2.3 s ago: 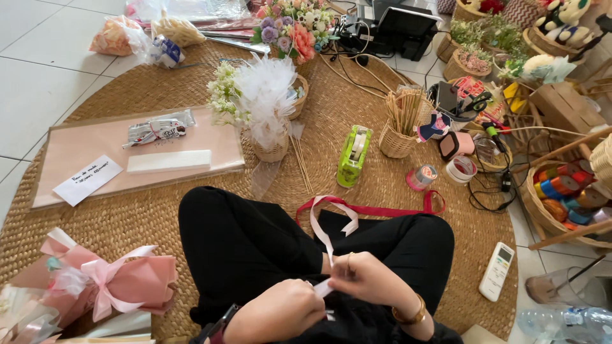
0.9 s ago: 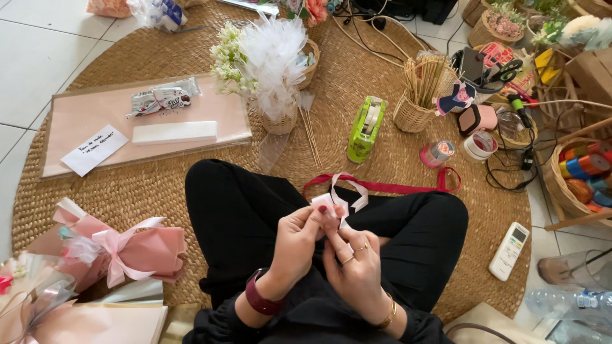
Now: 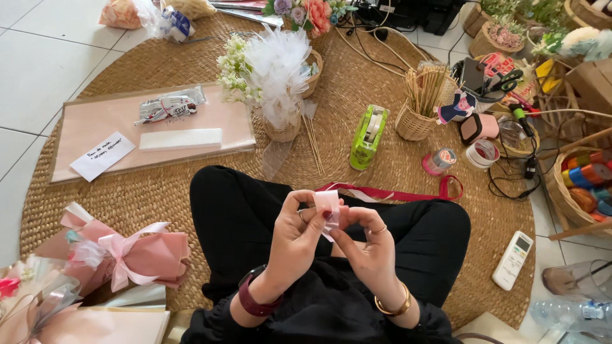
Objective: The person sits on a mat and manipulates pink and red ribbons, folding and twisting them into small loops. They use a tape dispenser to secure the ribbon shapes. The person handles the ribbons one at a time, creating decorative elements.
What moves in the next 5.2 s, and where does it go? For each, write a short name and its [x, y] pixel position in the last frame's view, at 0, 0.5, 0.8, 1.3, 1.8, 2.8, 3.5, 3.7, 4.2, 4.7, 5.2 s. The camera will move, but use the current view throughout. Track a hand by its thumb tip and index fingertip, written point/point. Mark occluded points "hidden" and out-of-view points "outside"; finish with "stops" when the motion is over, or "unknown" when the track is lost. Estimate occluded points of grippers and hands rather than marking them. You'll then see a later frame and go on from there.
light pink ribbon: [327, 205] [331, 211] [340, 211] [339, 214] [335, 209] [339, 215] [345, 222] [342, 219] [346, 221] [342, 222] [343, 226]
left hand: [327, 213]/[321, 203] [332, 221]/[316, 187] [330, 222]/[315, 197] [332, 223]/[331, 217] [331, 223]/[331, 223] [335, 228]/[332, 226] [346, 235]/[343, 233] [344, 232]/[340, 231] [346, 234]/[342, 231] [339, 233]/[337, 232] [338, 239]/[336, 235]
right hand: [331, 231]/[342, 214] [341, 216]/[338, 220] [351, 204]/[349, 211] [348, 207]/[343, 214] [342, 214]/[342, 216] [349, 215]/[346, 215] [358, 220]/[356, 220] [347, 227]/[346, 232] [358, 219]/[355, 221] [349, 227]/[348, 225] [351, 221]/[349, 220]

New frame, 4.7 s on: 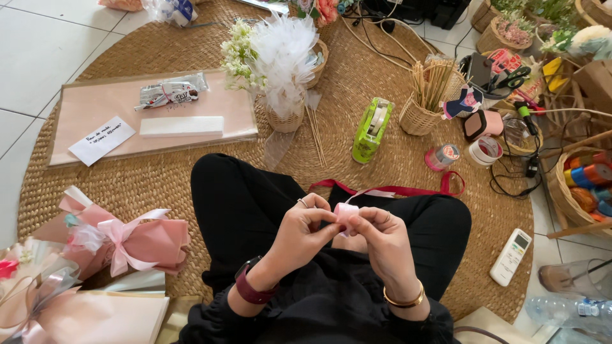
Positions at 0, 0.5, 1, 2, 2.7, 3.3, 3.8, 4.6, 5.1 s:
right hand: [353, 219]/[352, 217] [355, 213]/[353, 212] [353, 215]/[354, 212] [353, 212]/[354, 210] [340, 218]/[341, 213] [348, 214]/[349, 213] [354, 216]/[354, 214] [346, 221]/[346, 216] [348, 219]/[352, 204]

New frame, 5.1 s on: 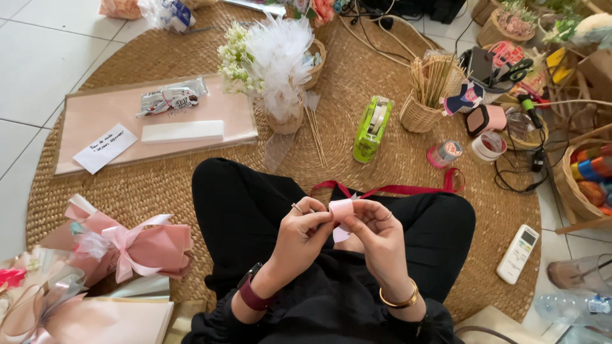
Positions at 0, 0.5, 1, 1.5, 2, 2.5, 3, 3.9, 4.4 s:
light pink ribbon: [341, 211] [346, 213] [349, 210] [347, 212] [350, 215] [353, 215] [351, 214] [351, 221] [341, 257]
left hand: [334, 220]/[337, 220] [342, 225]/[340, 216] [342, 221]/[345, 219] [340, 223]/[344, 219] [347, 227]/[346, 232] [344, 228]/[347, 223] [344, 228]/[346, 222] [339, 234]/[350, 227] [335, 255]/[351, 232]
right hand: [347, 220]/[352, 204] [349, 217]/[346, 216] [356, 210]/[354, 215] [352, 216]/[349, 217] [358, 217]/[360, 214] [362, 217]/[362, 213] [355, 223]/[354, 220] [352, 227]/[354, 227] [351, 259]/[351, 255]

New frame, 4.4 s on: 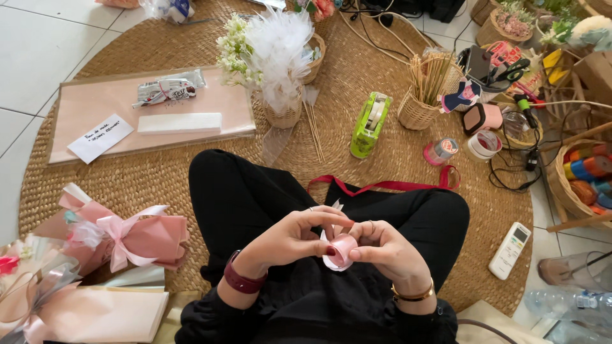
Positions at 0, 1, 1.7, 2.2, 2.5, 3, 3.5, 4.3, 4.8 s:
light pink ribbon: [339, 251] [331, 240] [330, 227] [335, 221] [340, 213] [339, 210] [344, 214] [341, 218] [340, 217]
left hand: [334, 249]/[350, 226] [328, 233]/[347, 223] [334, 225]/[344, 214] [330, 213]/[339, 201] [343, 228]/[337, 221] [334, 220]/[335, 217] [335, 223]/[336, 221] [337, 230]/[335, 229] [333, 226]/[334, 226]
right hand: [349, 253]/[349, 250] [342, 239]/[340, 208] [340, 230]/[341, 215] [351, 223]/[350, 217] [348, 223]/[354, 211] [348, 219]/[349, 209] [355, 216]/[351, 215] [348, 224]/[347, 219] [337, 221]/[339, 219]

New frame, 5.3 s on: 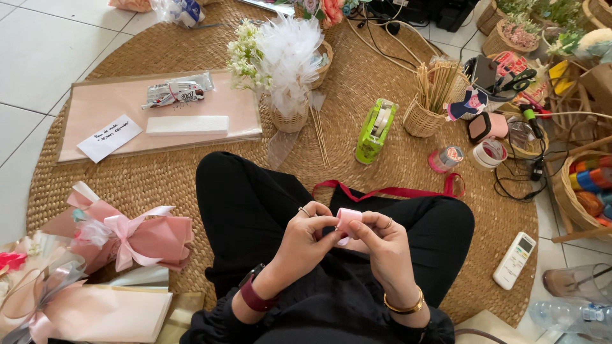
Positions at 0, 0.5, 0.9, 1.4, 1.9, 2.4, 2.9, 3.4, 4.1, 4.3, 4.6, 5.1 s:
right hand: [354, 224]/[355, 222] [353, 226]/[354, 224] [353, 225]/[353, 225] [347, 228]/[343, 227] [347, 230]/[342, 227] [345, 234]/[340, 225] [346, 233]/[341, 229] [352, 233]/[354, 229] [348, 233]/[343, 233] [351, 231]/[350, 232] [346, 236]/[345, 228] [345, 236]/[344, 228]

